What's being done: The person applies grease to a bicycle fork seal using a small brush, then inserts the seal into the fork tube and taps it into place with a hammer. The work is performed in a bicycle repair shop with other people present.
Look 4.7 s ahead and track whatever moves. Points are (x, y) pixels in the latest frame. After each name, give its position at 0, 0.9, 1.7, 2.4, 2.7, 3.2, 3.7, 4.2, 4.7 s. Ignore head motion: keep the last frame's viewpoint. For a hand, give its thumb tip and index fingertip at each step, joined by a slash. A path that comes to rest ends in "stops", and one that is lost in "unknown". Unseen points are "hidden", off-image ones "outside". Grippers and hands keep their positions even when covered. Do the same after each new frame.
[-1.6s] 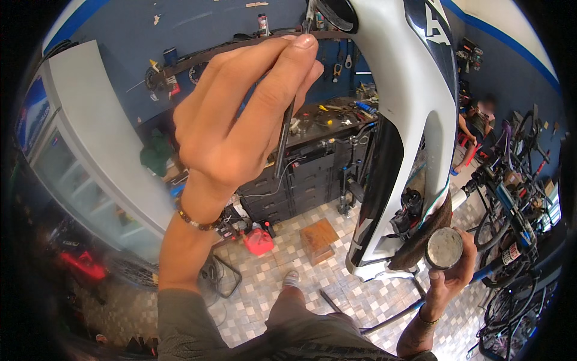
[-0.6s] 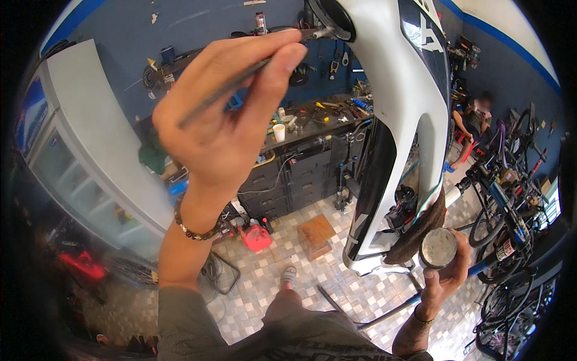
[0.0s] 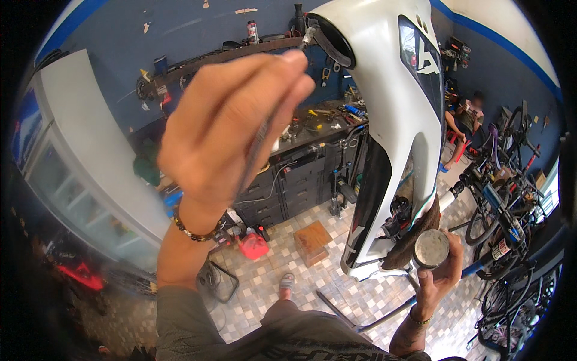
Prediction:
thin black-handled brush: (271, 117) (274, 135) (252, 102) (228, 37) (264, 35) (311, 289) (251, 246) (290, 101) (289, 57)
small round grease tub: (431, 249) (433, 238) (435, 237) (436, 239) (436, 242) (386, 253) (311, 245) (351, 299) (373, 321)
left hand: (286, 77)/(290, 56) (292, 104)/(296, 79) (290, 75)/(278, 57) (236, 19)/(248, 23) (247, 21)/(269, 28) (335, 294)/(342, 273) (267, 253)/(273, 236) (272, 93)/(299, 89) (275, 47)/(303, 48)
right hand: (419, 270)/(442, 235) (422, 261)/(442, 223) (423, 259)/(445, 224) (423, 261)/(445, 225) (422, 265)/(445, 227) (366, 278)/(402, 235) (301, 264)/(329, 233) (330, 308)/(370, 294) (350, 326)/(395, 321)

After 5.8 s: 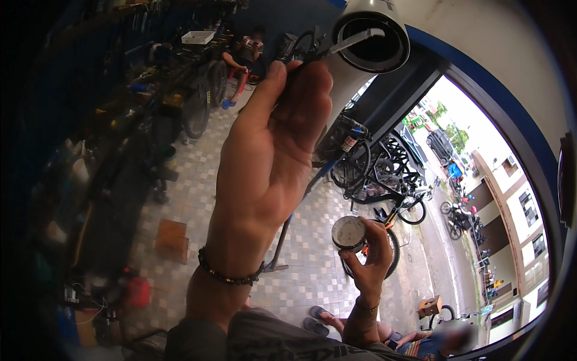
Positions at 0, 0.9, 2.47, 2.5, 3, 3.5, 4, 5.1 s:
thin black-handled brush: (305, 60) (273, 50) (334, 228) (334, 227) (352, 204) (362, 177) (330, 150) (338, 148)
small round grease tub: (349, 234) (342, 232) (322, 188) (325, 185) (328, 179) (324, 176) (318, 171) (314, 174)
left hand: (267, 70)/(294, 60) (289, 28)/(307, 37) (332, 247)/(334, 221) (335, 244)/(340, 221) (354, 221)/(356, 199) (355, 142)/(397, 124) (315, 103)/(375, 101) (337, 106)/(376, 97)
right hand: (337, 251)/(361, 221) (329, 250)/(354, 217) (314, 213)/(333, 167) (318, 208)/(336, 160) (332, 204)/(325, 159) (331, 196)/(319, 160) (329, 191)/(312, 154) (325, 194)/(310, 157)

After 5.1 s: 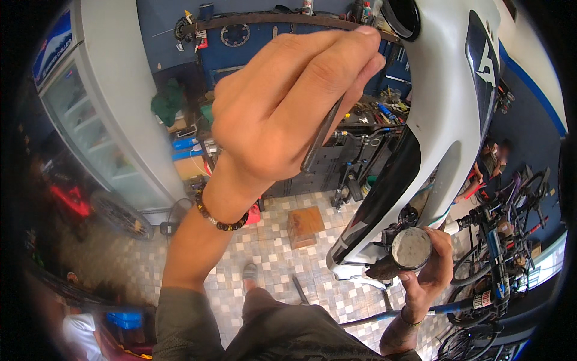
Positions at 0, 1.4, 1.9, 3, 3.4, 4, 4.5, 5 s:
thin black-handled brush: (343, 92) (290, 26) outside (216, 162) (219, 127) (229, 113) hidden hidden
small round grease tub: (411, 248) (413, 242) (416, 244) (260, 163) (247, 139) (311, 118) stops
left hand: (351, 53)/(359, 30) outside outside (226, 166)/(232, 150) (227, 132)/(232, 117) (225, 107)/(230, 109) (229, 105)/(233, 108) (228, 97)/(233, 99)
right hand: (394, 273)/(426, 234) (396, 268)/(427, 229) (401, 270)/(431, 228) (253, 184)/(275, 156) (244, 157)/(260, 132) (308, 123)/(315, 114) (327, 105)/(330, 102) (324, 109)/(330, 108)

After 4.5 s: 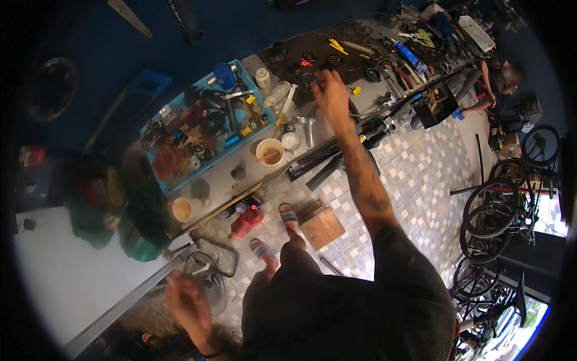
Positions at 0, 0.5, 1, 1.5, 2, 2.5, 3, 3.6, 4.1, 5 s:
thin black-handled brush: hidden hidden hidden (441, 332) hidden hidden hidden outside outside outside
dark brown rag: (436, 352) (436, 352) (436, 352) (436, 352) (452, 349) (496, 355) outside outside outside outside
metal seal ring: (319, 85) (315, 80) (363, 250) (340, 353) outside outside outside outside outside outside
left hand: (165, 279)/(173, 274) (156, 288)/(161, 275) (244, 269)/(255, 259) (434, 344)/(440, 338) (486, 353)/(486, 348) unknown
right hand: (314, 85)/(319, 76) (306, 81)/(317, 77) (354, 250)/(350, 248) (335, 353)/(335, 344) outside outside outside outside/(361, 357) outside outside

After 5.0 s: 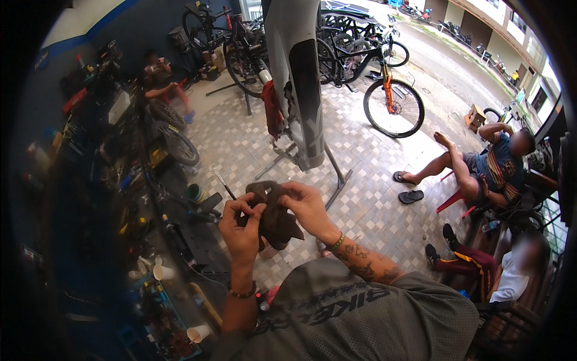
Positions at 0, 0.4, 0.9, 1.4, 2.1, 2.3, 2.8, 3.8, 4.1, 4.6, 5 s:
thin black-handled brush: (233, 196) (251, 198) (260, 196) (267, 195) (232, 203) (231, 201) (230, 196) hidden hidden (192, 129) (219, 203)
dark brown rag: (273, 215) (276, 216) (281, 219) (283, 220) (271, 212) (271, 212) (263, 215) (263, 90) stops
metal seal ring: (270, 190) (264, 201) (270, 202) (275, 198) (262, 193) (266, 183) (248, 186) (337, 181) (359, 179) (339, 167) (307, 188)
left hand: (260, 205)/(249, 212) (263, 209)/(257, 217) (268, 208)/(264, 213) (271, 207)/(268, 212) (253, 205)/(250, 215) (252, 198)/(250, 211) (247, 195)/(243, 206) (263, 47)/(261, 48) (251, 38)/(253, 39) (161, 132)/(183, 122) (196, 212)/(208, 200)
right hand: (278, 200)/(274, 190) (281, 202)/(276, 191) (283, 203)/(280, 192) (286, 202)/(284, 191) (275, 201)/(274, 195) (271, 194)/(267, 193) (268, 212)/(268, 206) (339, 183)/(335, 186) (361, 180)/(356, 185) (337, 171)/(334, 174) (316, 187)/(304, 195)

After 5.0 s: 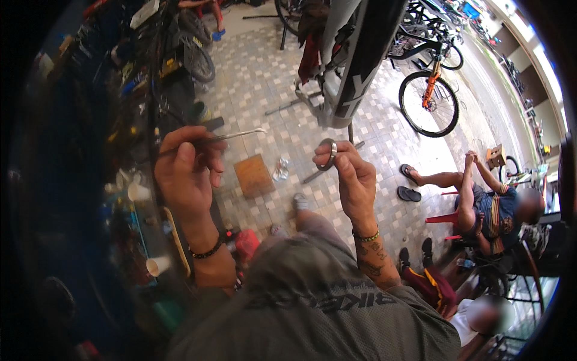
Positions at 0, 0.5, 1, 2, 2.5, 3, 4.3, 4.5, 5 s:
thin black-handled brush: (212, 140) (211, 164) (183, 128) (219, 127) (177, 122) (193, 111) (157, 127) (168, 122) (178, 122)
metal seal ring: (326, 154) (287, 136) (259, 106) (255, 112) (257, 112) (252, 118) (246, 115) stops
left hand: (178, 145)/(199, 131) (211, 166)/(215, 152) (175, 129)/(187, 120) (231, 114)/(233, 110) (179, 123)/(180, 115) (197, 113)/(205, 97) (144, 125)/(171, 116) (155, 121)/(171, 118) (179, 117)/(189, 113)
right hand: (338, 159)/(319, 161) (317, 130)/(290, 151) (280, 91)/(264, 112) (265, 124)/(257, 124) (266, 132)/(258, 121) (262, 143)/(254, 127) (256, 137)/(248, 129) (254, 128)/(250, 126) (257, 132)/(252, 124)

